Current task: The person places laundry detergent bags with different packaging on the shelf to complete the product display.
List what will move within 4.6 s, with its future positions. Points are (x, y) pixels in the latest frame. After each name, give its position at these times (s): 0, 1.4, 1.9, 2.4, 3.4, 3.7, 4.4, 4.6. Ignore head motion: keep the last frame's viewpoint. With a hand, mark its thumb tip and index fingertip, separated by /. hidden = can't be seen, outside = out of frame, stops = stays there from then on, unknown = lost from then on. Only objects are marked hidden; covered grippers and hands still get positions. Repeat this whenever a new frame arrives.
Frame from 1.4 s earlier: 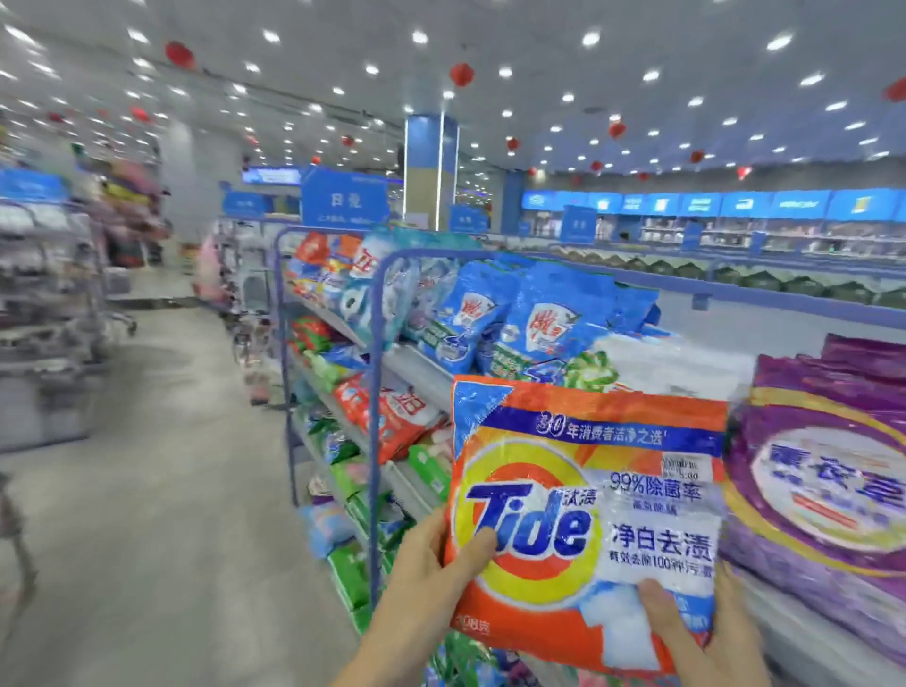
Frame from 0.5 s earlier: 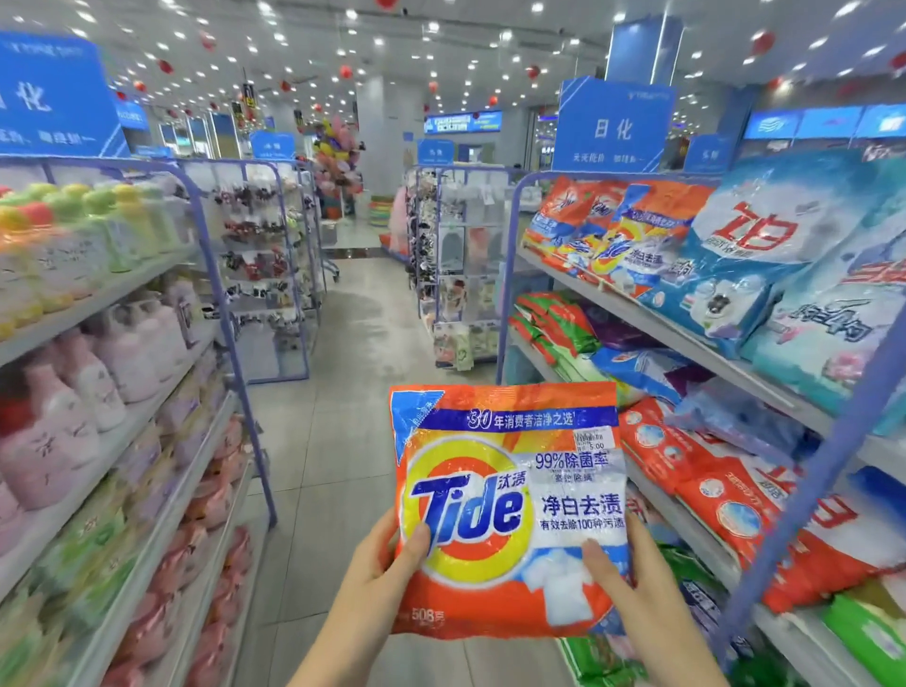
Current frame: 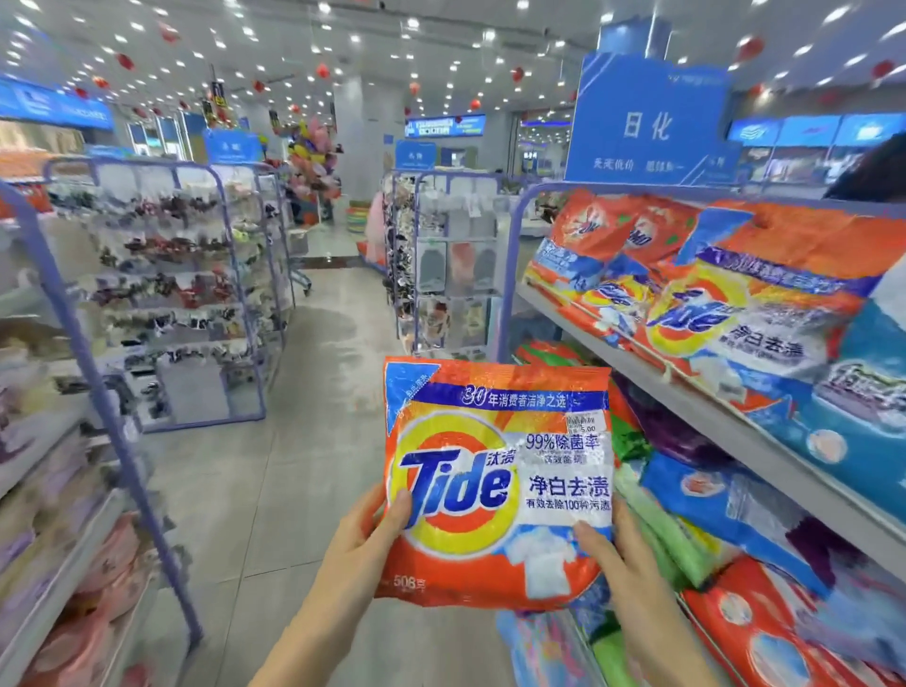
small orange Tide detergent bag: (497, 484) (644, 239) (645, 265) (651, 267) hidden hidden hidden hidden
left hand: (415, 491)/(431, 484) (614, 228)/(621, 214) (621, 271)/(635, 256) (630, 276)/(643, 247) (565, 437)/(575, 449) outside unknown
right hand: (569, 527)/(572, 488) (655, 269)/(670, 253) (640, 288)/(656, 295) (655, 298)/(675, 282) (350, 622)/(382, 642) unknown

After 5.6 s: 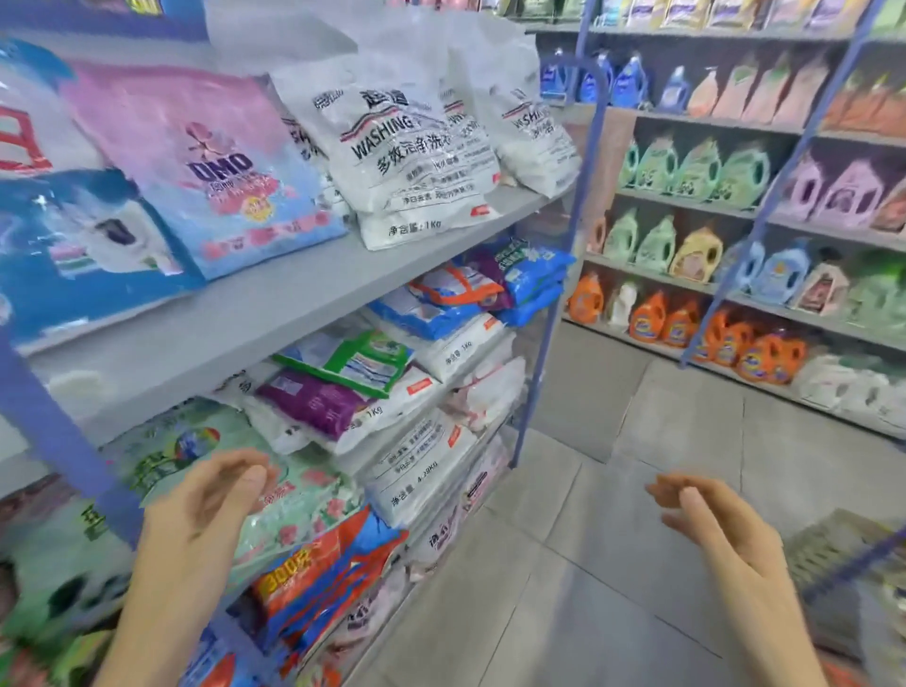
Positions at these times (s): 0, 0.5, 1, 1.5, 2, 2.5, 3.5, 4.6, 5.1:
green and white Ariel detergent bag: (348, 357) (348, 357) (372, 359) (441, 320) (414, 293) (282, 185) (257, 221) (243, 230) (192, 202)
left hand: (256, 468)/(278, 467) (316, 391)/(325, 384) (320, 423)/(328, 418) (399, 396)/(370, 381) (409, 326)/(382, 327) (330, 204)/(294, 233) (202, 179)/(93, 134) (248, 287)/(227, 260) (172, 218)/(175, 282)
right hand: (681, 495)/(652, 494) (475, 341)/(466, 343) (389, 391)/(359, 368) (450, 265)/(425, 285) (449, 176)/(423, 197) (352, 246)/(356, 231) (234, 147)/(205, 108) (315, 237)/(293, 219) (289, 206)/(266, 200)

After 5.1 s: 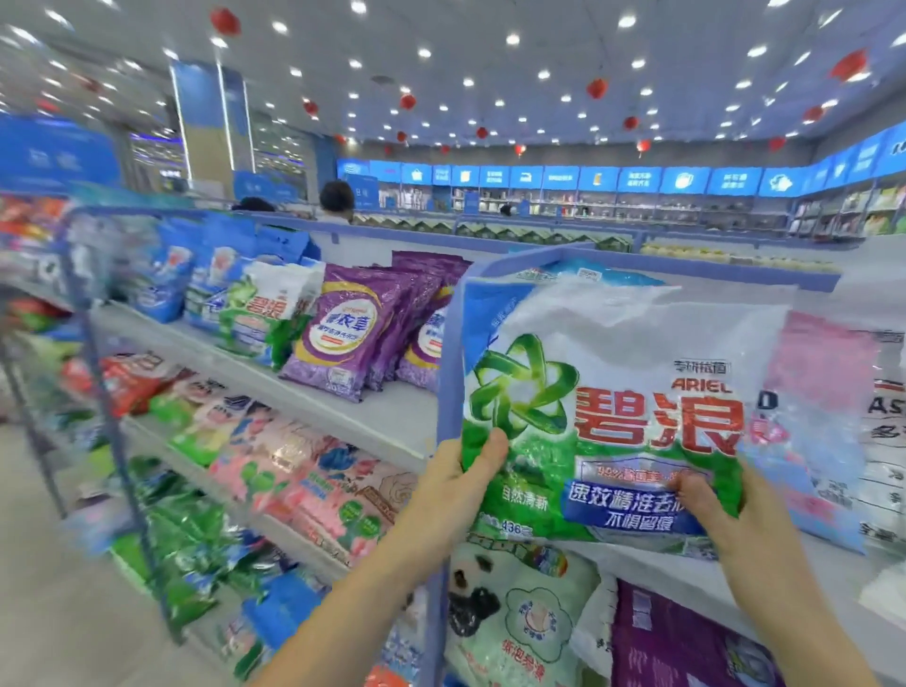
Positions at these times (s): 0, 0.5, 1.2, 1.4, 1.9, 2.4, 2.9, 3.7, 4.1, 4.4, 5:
green and white Ariel detergent bag: (612, 411) (308, 361) (269, 292) (285, 297) (295, 317) (311, 325) (301, 326) (299, 324) (304, 312) stops
left hand: (512, 416)/(514, 448) (168, 364)/(175, 375) (190, 280)/(198, 303) (207, 276)/(220, 303) (218, 333)/(233, 316) (237, 338)/(237, 324) (226, 294)/(223, 321) (229, 292)/(233, 299) (169, 331)/(158, 326) (188, 455)/(183, 459) outside
right hand: (665, 461)/(672, 443) (314, 387)/(310, 373) (238, 298)/(255, 291) (253, 295)/(275, 286) (246, 320)/(267, 316) (260, 328)/(285, 318) (268, 307)/(286, 320) (271, 305)/(286, 315) (184, 397)/(174, 391) outside unknown

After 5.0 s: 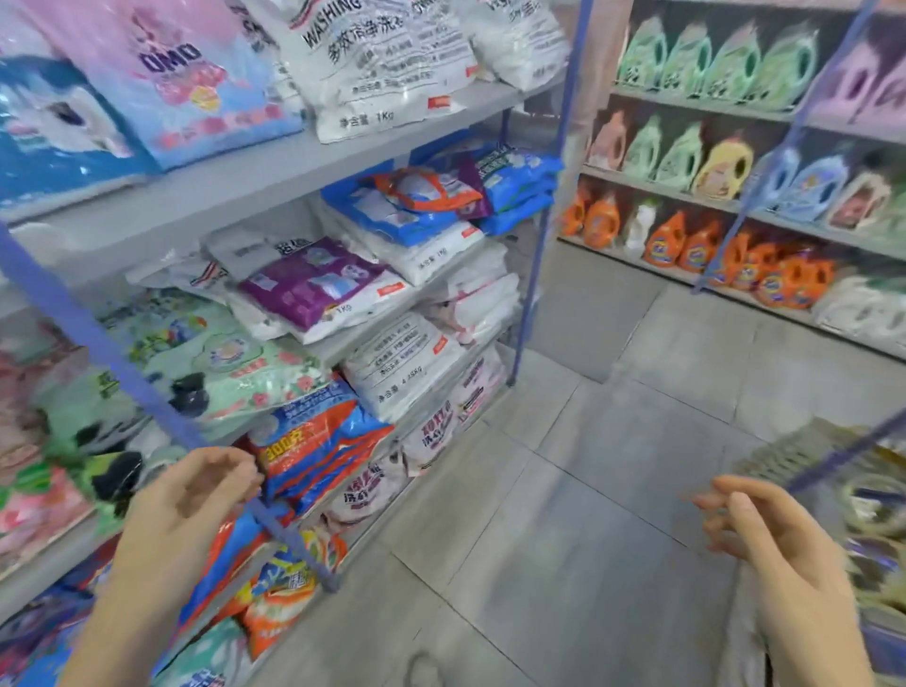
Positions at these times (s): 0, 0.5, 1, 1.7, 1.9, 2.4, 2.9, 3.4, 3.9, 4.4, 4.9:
small orange Tide detergent bag: (423, 188) (423, 188) (423, 188) (438, 181) (483, 176) (484, 115) (380, 50) (261, 74) (252, 93) (272, 71) (275, 74)
left hand: (250, 466)/(262, 468) (379, 269)/(383, 267) (406, 221)/(405, 219) (421, 239)/(421, 235) (457, 203)/(437, 205) (496, 145)/(442, 165) (359, 28)/(359, 42) (222, 6)/(184, 17) (163, 29)/(100, 24) (172, 6)/outside (297, 101)/(239, 95)
right hand: (765, 501)/(707, 475) (652, 234)/(636, 260) (496, 193)/(497, 189) (438, 172)/(429, 171) (474, 161)/(470, 158) (514, 37)/(521, 70) (452, 13)/(402, 35) (313, 76)/(308, 84) outside/(253, 15) outside outside

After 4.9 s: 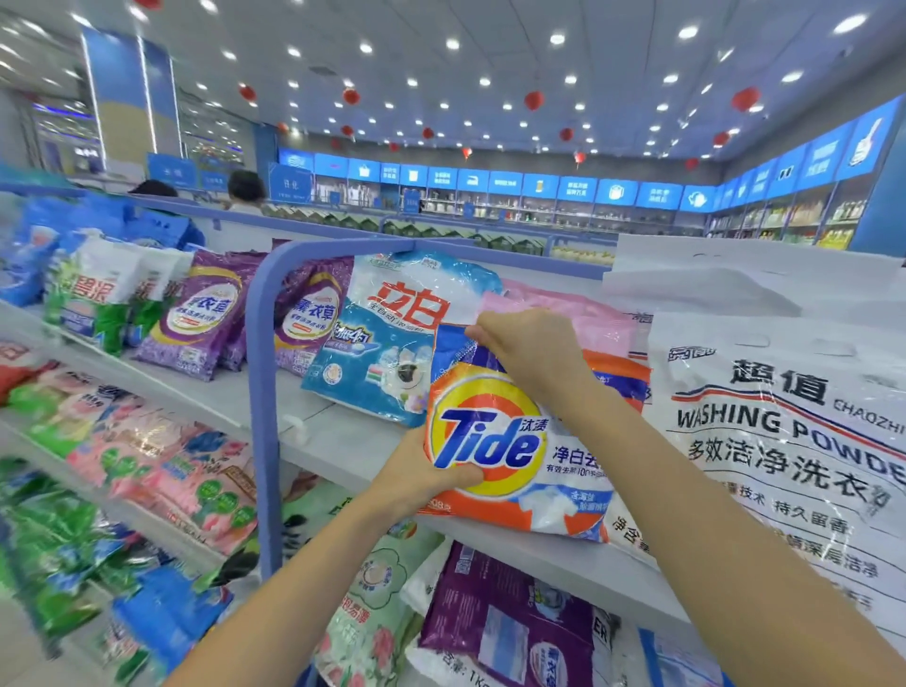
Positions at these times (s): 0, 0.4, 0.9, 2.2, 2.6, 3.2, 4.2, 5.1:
small orange Tide detergent bag: (527, 436) (400, 428) outside outside outside outside outside outside
left hand: (488, 476)/(479, 430) (368, 472)/(340, 439) outside unknown
right hand: (464, 323)/(497, 342) (339, 277)/(359, 302) outside outside outside outside outside outside

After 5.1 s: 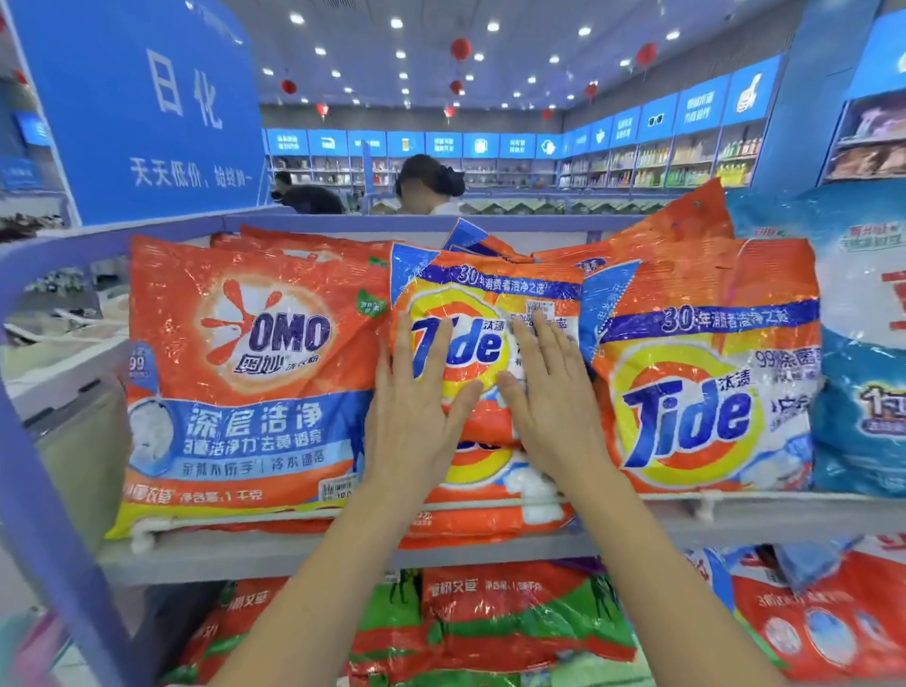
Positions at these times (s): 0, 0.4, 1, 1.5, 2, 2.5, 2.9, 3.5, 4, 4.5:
small orange Tide detergent bag: (481, 347) (485, 348) (479, 384) (479, 384) (479, 384) (479, 384) hidden hidden hidden hidden
purple lavender detergent bag: (602, 544) (602, 544) (602, 544) (579, 546) (621, 585) (855, 628) outside outside outside outside
left hand: (480, 379)/(446, 314) (428, 381)/(411, 326) (478, 630)/(458, 584) (497, 591)/(459, 544) (491, 590)/(458, 545) outside outside outside outside outside
right hand: (499, 366)/(513, 312) (526, 354)/(533, 312) (635, 607)/(628, 606) (552, 578)/(543, 556) (689, 577)/(672, 582) outside outside outside outside outside

